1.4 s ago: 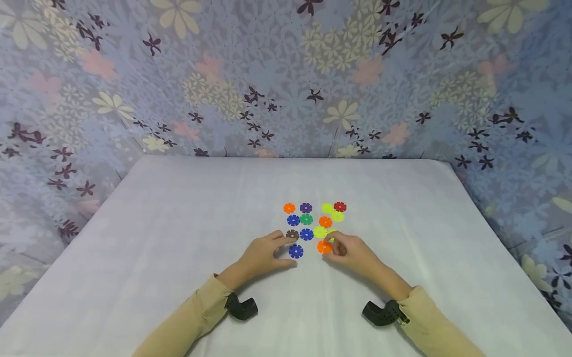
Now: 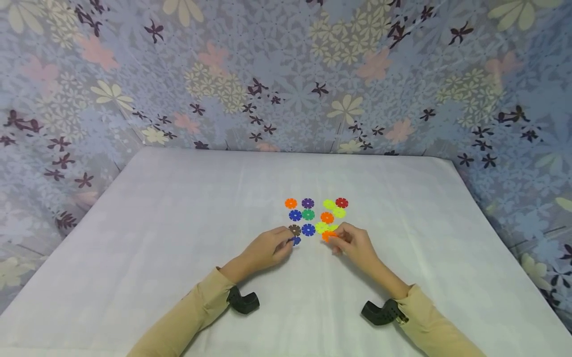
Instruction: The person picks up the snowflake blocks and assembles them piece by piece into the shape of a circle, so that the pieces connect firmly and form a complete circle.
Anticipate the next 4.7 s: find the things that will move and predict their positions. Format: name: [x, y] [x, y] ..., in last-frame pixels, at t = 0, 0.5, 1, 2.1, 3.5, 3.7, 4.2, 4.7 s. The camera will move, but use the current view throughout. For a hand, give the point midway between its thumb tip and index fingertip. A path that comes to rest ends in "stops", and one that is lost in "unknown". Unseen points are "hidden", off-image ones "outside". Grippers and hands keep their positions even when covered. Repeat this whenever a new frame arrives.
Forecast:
blue snowflake block: [295, 241] [295, 231] [294, 230] [295, 232] [280, 227] [278, 228] stops
orange snowflake block: [329, 235] [321, 228] [307, 230] [305, 233] [291, 228] [290, 228] [286, 226] [288, 230]
left hand: [300, 243] [302, 233] [301, 231] [302, 235] [289, 228] [288, 230] [283, 231] [284, 235]
right hand: [337, 239] [327, 225] [316, 228] [312, 233] [308, 229] [302, 226] [300, 231] [301, 231]

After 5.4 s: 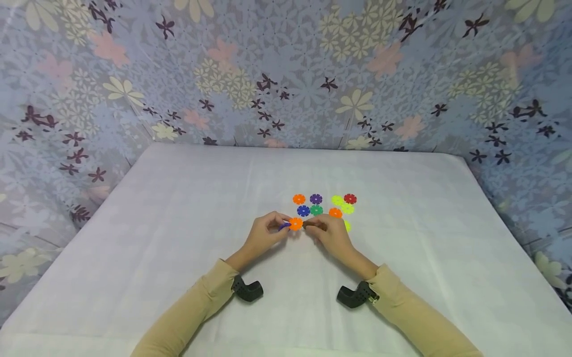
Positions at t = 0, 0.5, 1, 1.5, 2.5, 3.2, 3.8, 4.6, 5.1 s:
blue snowflake block: [285, 225] [284, 223] [284, 219] [284, 220] [284, 221] [285, 226] [286, 228] [287, 238] [281, 245]
orange snowflake block: [296, 224] [296, 224] [296, 223] [296, 222] [295, 223] [296, 227] [297, 229] [297, 231] [292, 240]

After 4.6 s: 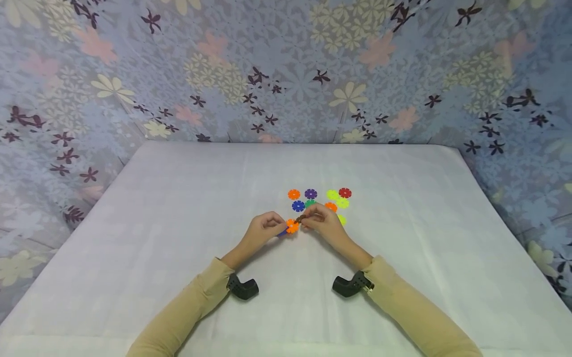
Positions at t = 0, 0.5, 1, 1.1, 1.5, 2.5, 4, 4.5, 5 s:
blue snowflake block: [282, 233] [277, 241] [274, 241] [274, 239] [276, 240] [283, 244] [282, 254] [280, 249] [280, 249]
orange snowflake block: [292, 226] [288, 235] [284, 232] [282, 231] [282, 229] [287, 232] [287, 241] [285, 237] [284, 237]
brown snowflake block: [300, 219] [294, 226] [292, 224] [290, 223] [287, 220] [290, 222] [290, 230] stops
blue snowflake block: [310, 220] [310, 220] [310, 220] [310, 220] [311, 218] [302, 218] [298, 226] stops
right hand: [310, 218] [307, 223] [317, 210] [320, 208] [317, 218] [310, 219] [325, 204] [326, 217] [323, 211]

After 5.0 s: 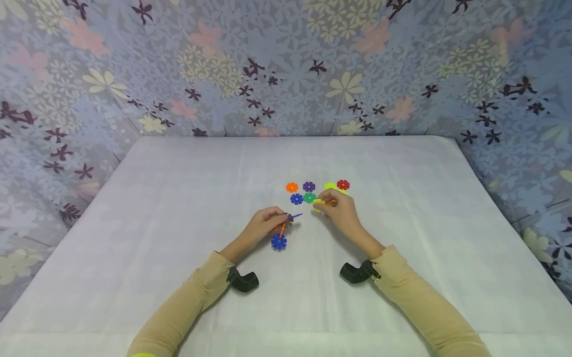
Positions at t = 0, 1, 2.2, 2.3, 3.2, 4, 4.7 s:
blue snowflake block: [279, 241] [276, 241] [273, 243] [273, 243] [279, 254] stops
orange snowflake block: [282, 229] [281, 229] [280, 231] [280, 231] [278, 240] stops
brown snowflake block: [288, 219] [288, 220] [287, 223] [286, 223] [278, 233] stops
blue snowflake block: [296, 215] [296, 217] [295, 220] [294, 220] [285, 222] stops
neon yellow snowflake block: [319, 204] [307, 215] [304, 218] [303, 218] [292, 214] stops
blue snowflake block: [297, 198] [297, 198] [297, 198] [297, 198] [297, 198] [305, 213] [302, 211]
right hand: [322, 203] [316, 214] [311, 216] [311, 216] [305, 210] [310, 212] [310, 212]

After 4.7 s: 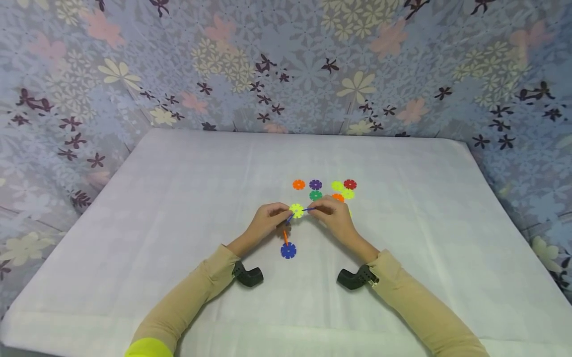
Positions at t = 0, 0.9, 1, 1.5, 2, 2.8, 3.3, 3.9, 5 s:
blue snowflake block: [308, 209] [305, 204] [306, 204] [304, 207] [302, 204] [300, 201] [301, 203] [301, 204] [300, 211]
green snowflake block: [316, 195] [316, 195] [316, 195] [316, 195] [316, 195] [315, 201] [312, 199] [312, 200] [311, 206]
right hand: [316, 210] [316, 204] [316, 204] [315, 209] [320, 200] [324, 198] [323, 197] [321, 197] [319, 205]

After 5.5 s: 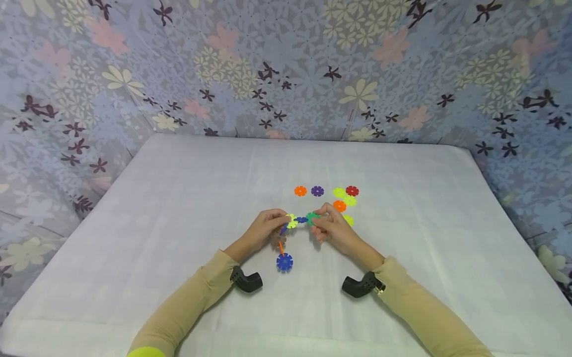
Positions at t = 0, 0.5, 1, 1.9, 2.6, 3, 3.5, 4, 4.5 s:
blue snowflake block: [284, 262] [293, 258] [292, 265] [290, 266] [302, 265] [299, 272] [297, 268] [295, 268] [306, 261]
orange snowflake block: [282, 248] [287, 245] [286, 253] [284, 254] [293, 256] [290, 262] [287, 259] [285, 260] [295, 255]
brown snowflake block: [281, 240] [283, 239] [283, 245] [281, 246] [286, 248] [282, 255] [279, 252] [277, 252] [285, 251]
blue snowflake block: [284, 229] [287, 227] [286, 233] [285, 235] [287, 237] [282, 243] stops
neon yellow snowflake block: [291, 220] [293, 219] [292, 223] [292, 224] [291, 226] [285, 232] [281, 229] stops
blue snowflake block: [301, 220] [302, 216] [302, 219] [301, 221] [298, 219] [291, 224] [287, 220] stops
green snowflake block: [312, 218] [313, 214] [312, 219] [310, 218] [306, 214] [299, 217] [295, 214] [295, 214] [292, 211]
orange snowflake block: [300, 190] [300, 190] [300, 190] [300, 190] [300, 190] [300, 190] [300, 190] [303, 199] [306, 209]
right hand: [321, 217] [322, 213] [318, 217] [315, 215] [313, 211] [310, 219] [308, 205] stops

